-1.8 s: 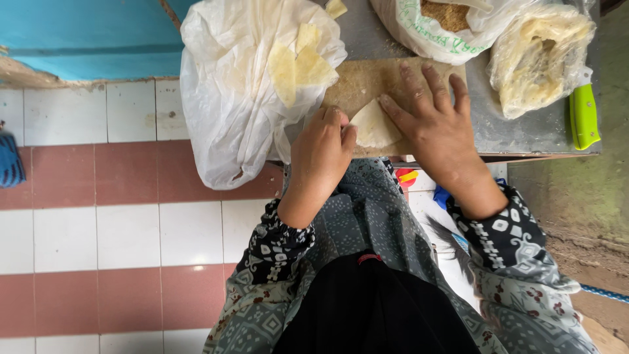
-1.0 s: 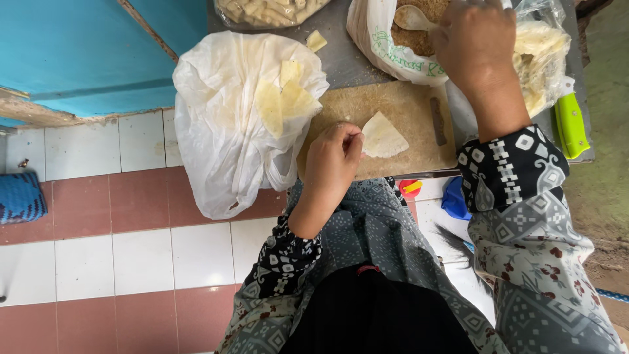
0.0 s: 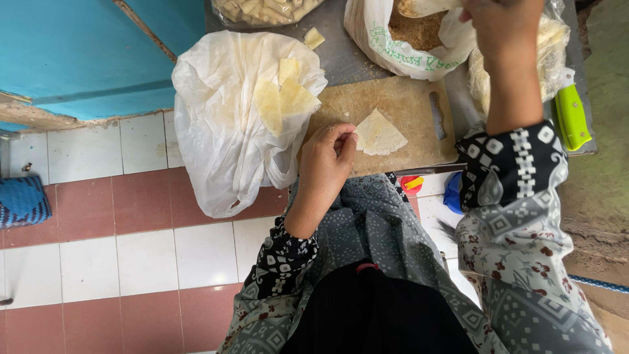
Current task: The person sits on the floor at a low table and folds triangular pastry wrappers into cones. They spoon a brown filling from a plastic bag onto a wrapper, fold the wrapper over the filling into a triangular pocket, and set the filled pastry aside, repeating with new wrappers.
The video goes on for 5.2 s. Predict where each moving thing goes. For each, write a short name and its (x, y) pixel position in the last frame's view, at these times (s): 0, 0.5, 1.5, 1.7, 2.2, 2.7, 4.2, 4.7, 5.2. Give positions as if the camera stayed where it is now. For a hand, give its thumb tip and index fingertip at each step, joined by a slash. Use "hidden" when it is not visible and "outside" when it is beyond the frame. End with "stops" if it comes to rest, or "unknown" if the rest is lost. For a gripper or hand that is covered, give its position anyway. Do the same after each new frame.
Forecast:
white plastic spoon: (428, 7) (398, 130) (426, 81) (415, 21) (428, 24) stops
left hand: (355, 136)/(352, 129) (354, 139)/(350, 135) (367, 138)/(366, 125) (368, 141)/(362, 126) (371, 150)/(369, 140) (372, 145)/(370, 140) (376, 142)/(369, 141) (369, 145)/(365, 141) (369, 125)/(364, 123)
right hand: (472, 0)/(470, 5) (435, 127)/(432, 124) (468, 83)/(464, 86) (467, 11)/(463, 26) (401, 137)/(410, 131) (401, 127)/(398, 116) (387, 144)/(391, 139) (383, 147)/(382, 138) (386, 130)/(393, 126)

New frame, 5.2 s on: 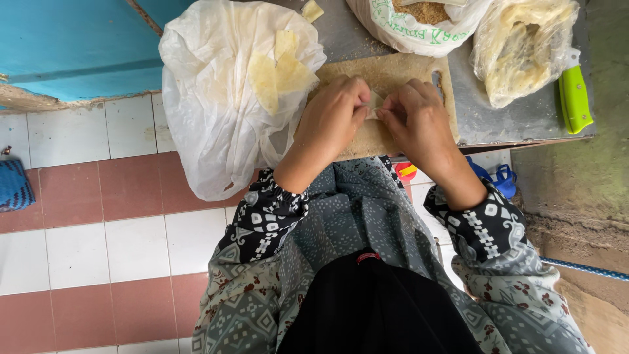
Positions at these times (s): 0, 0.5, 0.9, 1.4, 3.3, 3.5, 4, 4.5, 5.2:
triangular pastry wrapper: (263, 84) (263, 84) (263, 84) (263, 84) (268, 63) (293, 77) (366, 124) (375, 119) (388, 111)
white plastic bag of wrappers: (236, 94) (236, 94) (236, 94) (236, 94) (236, 94) (236, 94) (236, 94) (236, 94) (256, 81)
left hand: (367, 108)/(362, 105) (367, 122)/(364, 113) (368, 108)/(358, 104) (368, 114)/(369, 79) (270, 74)/(260, 67) (295, 90)/(273, 58) (350, 122)/(339, 94) (406, 105)/(412, 79) (249, 64)/(208, 37)
right hand: (385, 113)/(392, 108) (377, 123)/(380, 104) (374, 119)/(379, 92) (377, 115)/(384, 78) unknown

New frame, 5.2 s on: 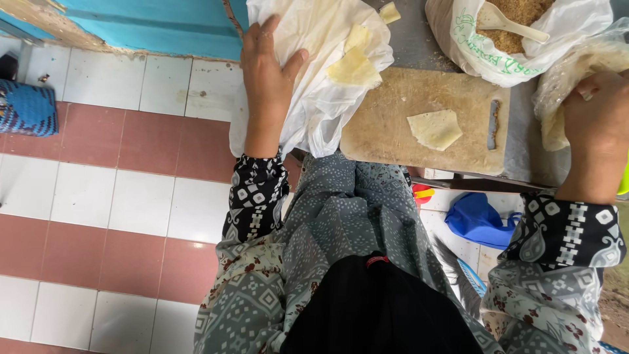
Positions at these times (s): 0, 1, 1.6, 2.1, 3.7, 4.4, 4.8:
triangular pastry wrapper: (435, 129) (435, 129) (433, 133) (407, 137) (413, 129) stops
white plastic spoon: (509, 25) (509, 25) (509, 25) hidden hidden hidden (518, 55)
left hand: (304, 52)/(273, 16) (308, 72)/(296, 46) (412, 129)/(412, 112) (393, 136)/(387, 122) (390, 123)/(386, 123) (386, 124)/(381, 117) (385, 126)/(379, 124)
right hand: (565, 95)/(580, 89) (594, 121)/(578, 105) (476, 147)/(456, 126) (433, 144)/(424, 113) unknown

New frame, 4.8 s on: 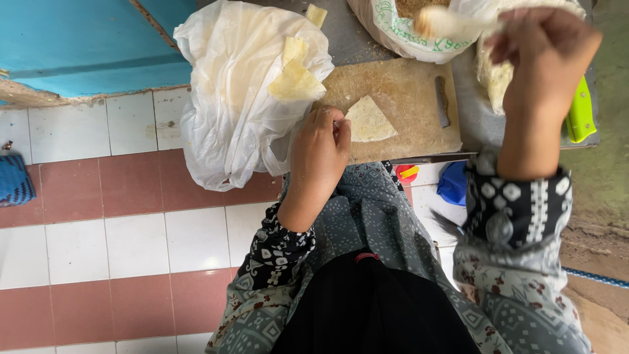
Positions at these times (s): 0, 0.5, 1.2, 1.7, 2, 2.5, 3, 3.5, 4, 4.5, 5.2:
white plastic spoon: (454, 24) (393, 117) (390, 120) (389, 119) (389, 119) (424, 72) hidden hidden hidden hidden hidden
left hand: (346, 121)/(340, 120) (349, 123)/(346, 112) (353, 121)/(352, 119) (357, 121)/(355, 117) (359, 122)/(356, 116) (357, 129)/(364, 120) (352, 130)/(350, 121) (350, 131)/(348, 121) (358, 129)/(348, 111) (356, 132)/(357, 125) (358, 144)/(357, 133)
right hand: (516, 22)/(505, 29) (442, 118)/(436, 115) (443, 126)/(436, 123) (444, 124)/(439, 125) (444, 124)/(441, 128) (492, 66)/(485, 70) (471, 21)/(496, 2) (375, 124)/(389, 73) (369, 125)/(379, 68) (378, 140)/(371, 114) (376, 136)/(386, 110)

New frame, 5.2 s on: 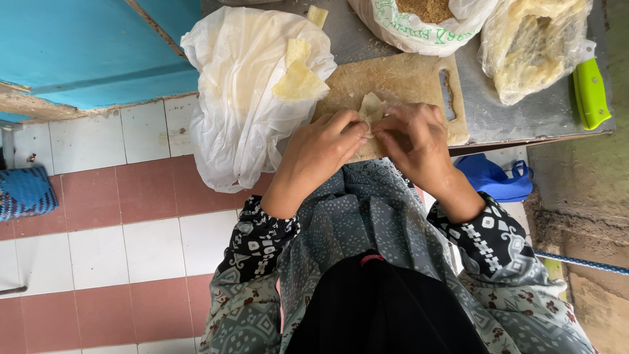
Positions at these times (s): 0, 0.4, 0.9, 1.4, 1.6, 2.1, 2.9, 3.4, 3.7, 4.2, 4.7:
triangular pastry wrapper: (371, 112) (372, 105) (367, 111) (366, 106) (371, 107) (366, 114) (362, 102) hidden hidden hidden hidden
white plastic bag of wrappers: (255, 96) (255, 96) (255, 96) (255, 96) (255, 96) (255, 96) (255, 96) (255, 96) (255, 96) (258, 87) (267, 88)
triangular pastry wrapper: (300, 83) (300, 83) (300, 83) (300, 83) (300, 83) (300, 83) (300, 83) (300, 83) (300, 83) (299, 84) (334, 38)
small folded pastry wrapper: (298, 51) (298, 51) (298, 51) (298, 51) (298, 51) (298, 51) (298, 51) (298, 51) (298, 51) (314, 37) (327, 27)
left hand: (364, 141)/(362, 130) (370, 125)/(361, 120) (361, 127)/(358, 117) (362, 108)/(357, 105) (362, 118)/(361, 112) (359, 127)/(356, 120) (324, 124)/(305, 84) (209, 183)/(186, 159) (213, 186)/(185, 167) (266, 114)/(256, 98) (237, 45)/(232, 44)
right hand: (382, 133)/(391, 106) (381, 130)/(395, 103) (377, 129)/(383, 107) (377, 111)/(382, 79) (386, 114)/(387, 89) (373, 127)/(377, 100) (384, 116)/(384, 68) outside unknown

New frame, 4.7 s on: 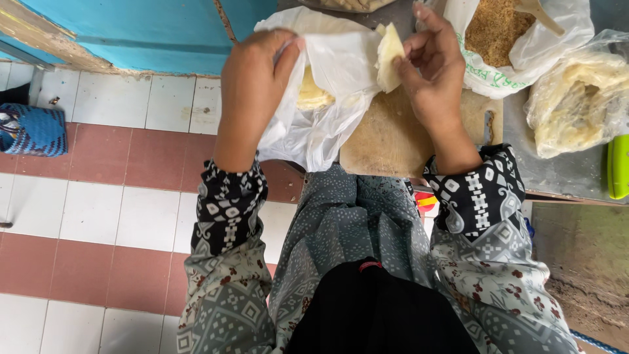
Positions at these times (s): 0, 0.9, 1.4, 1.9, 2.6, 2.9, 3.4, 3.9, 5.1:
white plastic bag of wrappers: (319, 88) (312, 87) (307, 92) stops
triangular pastry wrapper: (389, 59) (392, 58) (404, 133) (412, 133) (396, 143) (398, 147) (397, 150) (393, 153) (435, 138)
small folded pastry wrapper: (383, 47) (385, 45) (392, 75) (400, 106) stops
left hand: (298, 42)/(292, 41) (348, 80)/(337, 28) (361, 119)/(369, 81) (402, 143)/(397, 135) (403, 159)/(396, 149) (405, 162)/(399, 155) (400, 164)/(398, 152) (392, 166)/(395, 159) (385, 94)/(392, 79)
right hand: (395, 61)/(419, 15) (398, 58)/(419, 10) (428, 132)/(426, 92) (422, 140)/(434, 104) (418, 152)/(438, 121) (414, 156)/(439, 122) (411, 163)/(442, 125) (408, 162)/(437, 130) (549, 108)/(544, 91)

